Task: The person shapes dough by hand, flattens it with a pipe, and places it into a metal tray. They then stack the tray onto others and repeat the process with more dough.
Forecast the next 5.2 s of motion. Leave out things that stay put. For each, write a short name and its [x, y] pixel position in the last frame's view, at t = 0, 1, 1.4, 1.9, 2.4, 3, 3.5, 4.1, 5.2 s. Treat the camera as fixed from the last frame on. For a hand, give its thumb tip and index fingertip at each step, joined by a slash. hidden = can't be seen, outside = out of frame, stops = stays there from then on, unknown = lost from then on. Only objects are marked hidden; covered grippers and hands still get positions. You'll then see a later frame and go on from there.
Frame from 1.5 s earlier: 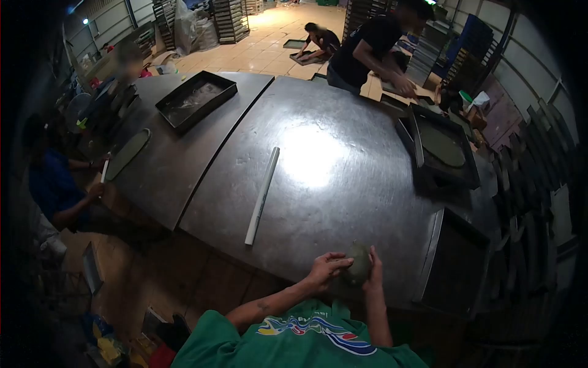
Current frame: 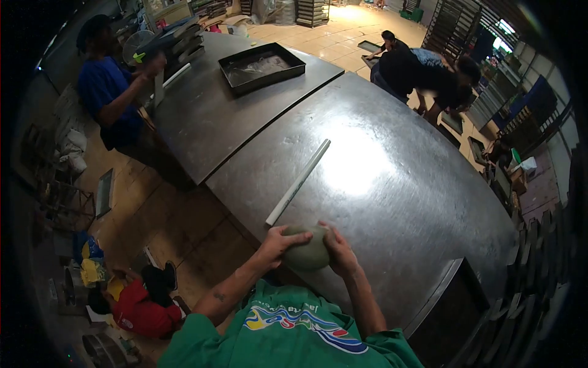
green dough lump: [306, 248] [297, 119] [299, 126] [400, 273] [398, 273] [386, 232] [385, 231] [388, 227] [384, 230]
left hand: [304, 232]/[305, 229] [215, 152]/[217, 158] [284, 121]/[297, 128] [394, 239]/[404, 248] [389, 249]/[398, 251] [384, 194]/[378, 200] [404, 206]/[402, 199] [388, 237]/[397, 214] [381, 231]/[386, 220]
right hand: [326, 234]/[319, 231] [300, 133]/[297, 124] [320, 126]/[322, 124] [419, 282]/[420, 272] [427, 282]/[421, 267] [408, 254]/[391, 257] [393, 241]/[406, 241] [384, 235]/[396, 219] [394, 241]/[409, 235]

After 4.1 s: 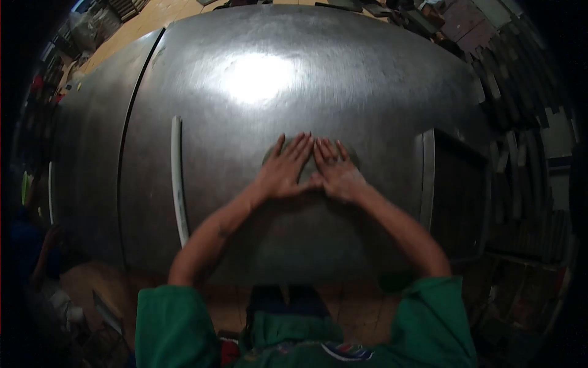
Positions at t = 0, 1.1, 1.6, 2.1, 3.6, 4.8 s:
dark rectangular metal tray: [455, 195] [455, 195] [455, 195] [455, 195] [455, 195] [531, 220]
left hand: [320, 178]/[311, 138] [303, 180]/[302, 156] [335, 189]/[320, 155] [329, 190]/[320, 157] [346, 215]/[336, 165] [349, 259]/[352, 245]
right hand: [314, 175]/[316, 144] [331, 173]/[346, 149] [312, 188]/[318, 154] [309, 193]/[314, 159] [380, 324]/[380, 322] [505, 297]/[502, 300]

